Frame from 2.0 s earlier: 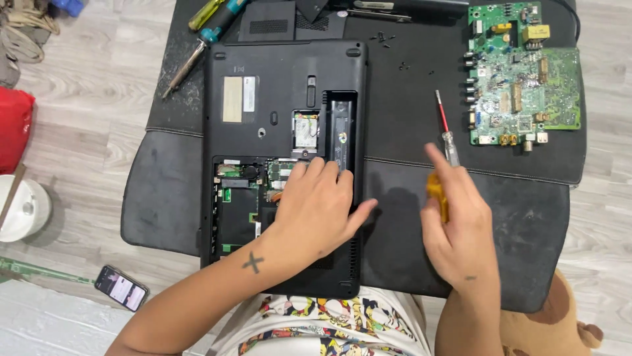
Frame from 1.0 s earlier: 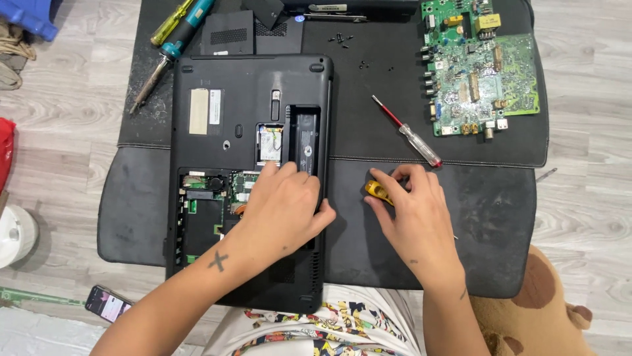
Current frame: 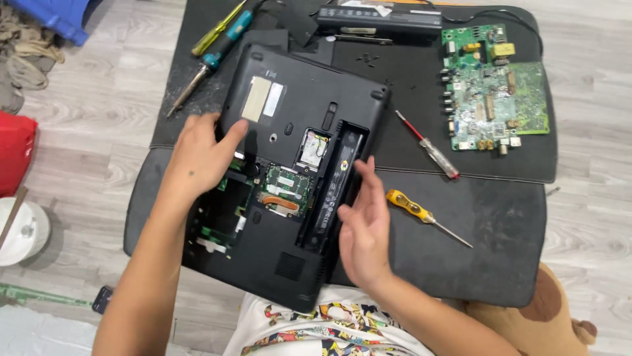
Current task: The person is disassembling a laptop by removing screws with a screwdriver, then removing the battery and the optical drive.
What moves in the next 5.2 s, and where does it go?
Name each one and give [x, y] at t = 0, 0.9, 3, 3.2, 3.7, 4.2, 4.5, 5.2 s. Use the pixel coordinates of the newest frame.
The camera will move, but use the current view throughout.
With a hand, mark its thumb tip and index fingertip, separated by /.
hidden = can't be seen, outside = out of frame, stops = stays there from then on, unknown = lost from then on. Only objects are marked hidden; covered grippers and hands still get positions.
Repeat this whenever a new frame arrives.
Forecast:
black laptop: [284, 174] [275, 165] [256, 205] [259, 204] [258, 198] stops
yellow-handled screwdriver: [425, 216] [425, 216] [519, 184] [415, 178] [403, 174] stops
left hand: [246, 121]/[215, 122] [240, 71]/[218, 109] [281, 146]/[263, 123] [300, 140]/[269, 128] [310, 133]/[273, 124] [310, 129]/[277, 120] [311, 128]/[280, 121] [318, 128]/[287, 126]
right hand: [337, 210]/[355, 164] [305, 294]/[306, 227] [534, 241]/[542, 203] [432, 192]/[422, 166] [374, 162]/[377, 119] [398, 154]/[398, 119] [378, 159]/[364, 163] [372, 171]/[379, 175]

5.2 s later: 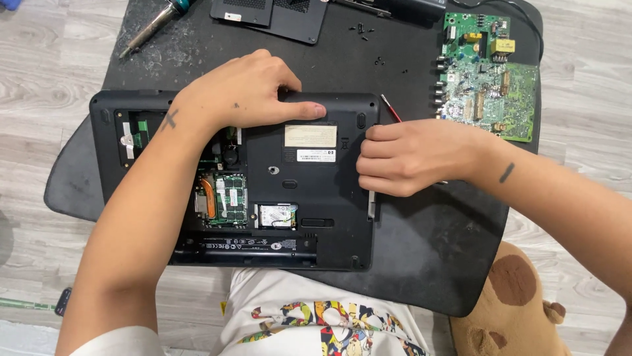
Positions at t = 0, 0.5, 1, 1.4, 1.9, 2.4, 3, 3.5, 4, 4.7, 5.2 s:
black laptop: [241, 180] [238, 177] [234, 178] [223, 172] [219, 171] [228, 164] [246, 175] [207, 152] [213, 150] [222, 149] [221, 142]
silver optical drive: [372, 188] [390, 171] [460, 183] [590, 201] [600, 189] [559, 188] [420, 170] [359, 158] [363, 175] [517, 14] [526, 28]
left hand: [319, 110]/[283, 103] [317, 110]/[282, 101] [314, 110]/[267, 109] [307, 103]/[272, 103] [291, 105]/[274, 93] [96, 153]/[96, 131] [127, 184]/[123, 145] [68, 141]/[77, 109] [99, 141]/[85, 112] [115, 125]/[102, 91] [115, 116]/[99, 87]
right hand: [374, 164]/[381, 169] [401, 158]/[409, 163] [501, 161]/[514, 179] [545, 208]/[592, 196] [576, 228]/[581, 198] [533, 226]/[529, 195] [416, 206]/[413, 186] [368, 200]/[371, 179] [385, 213]/[398, 188] [558, 28]/[554, 21] [440, 162]/[453, 135]

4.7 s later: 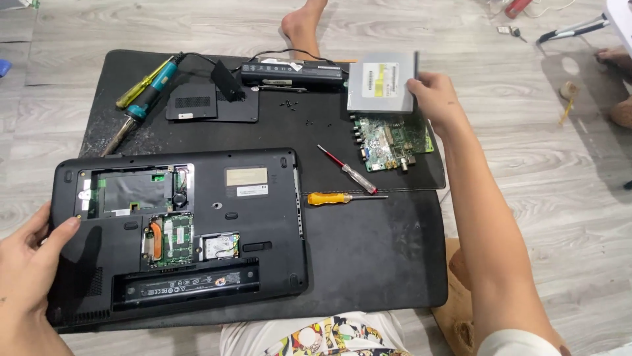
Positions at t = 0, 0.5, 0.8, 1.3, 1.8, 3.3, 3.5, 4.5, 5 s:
black laptop: [182, 233] [180, 227] [184, 222] [192, 221] [175, 219] [168, 222] [184, 219] [206, 208] [194, 207]
left hand: [73, 228]/[59, 201] [73, 220]/[56, 199] [35, 221]/[48, 197] outside outside [46, 250]/[40, 211] [46, 261]/[37, 220] [236, 194]/[225, 144] [291, 179]/[282, 137]
right hand: [411, 87]/[409, 83] [364, 191]/[366, 169] [301, 260]/[299, 212] [300, 263]/[309, 210] [290, 295]/[305, 207] [252, 329]/[301, 234] [276, 309]/[304, 232] [334, 222]/[332, 190] [321, 197]/[317, 180]

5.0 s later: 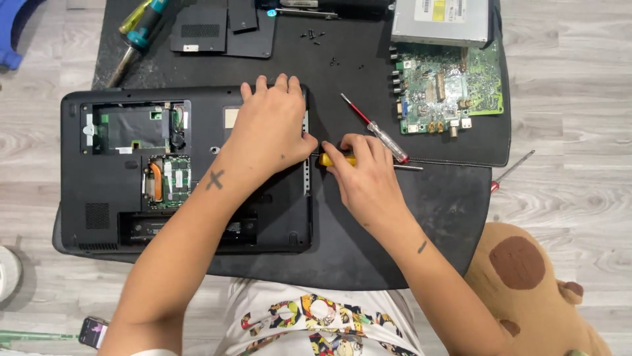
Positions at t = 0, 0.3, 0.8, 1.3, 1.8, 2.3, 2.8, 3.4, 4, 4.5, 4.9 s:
black laptop: [186, 168] [189, 173] [185, 202] [152, 238] [149, 234] [158, 235] [181, 211] [180, 198] [197, 195] [196, 200] [209, 211]
yellow-handled screwdriver: [352, 161] [352, 161] [352, 161] [352, 161] [352, 161] [352, 161] [352, 161] [344, 259] [418, 190] stops
left hand: [298, 137]/[290, 85] [302, 149]/[299, 96] [290, 194]/[297, 117] [234, 243]/[244, 142] [223, 229]/[232, 140] [223, 231]/[239, 144] [286, 178]/[290, 116] [290, 175]/[288, 123] [85, 225]/[88, 211] [79, 196]/[85, 211] [75, 201]/[87, 222]
right hand: [329, 162]/[324, 142] [331, 161]/[325, 138] [322, 197]/[337, 124] [252, 226]/[240, 165] [248, 218]/[232, 161] [251, 216]/[233, 164] [297, 176]/[280, 142] [343, 270]/[336, 253] [292, 172]/[308, 120] [286, 157]/[301, 130] [312, 191]/[325, 169]

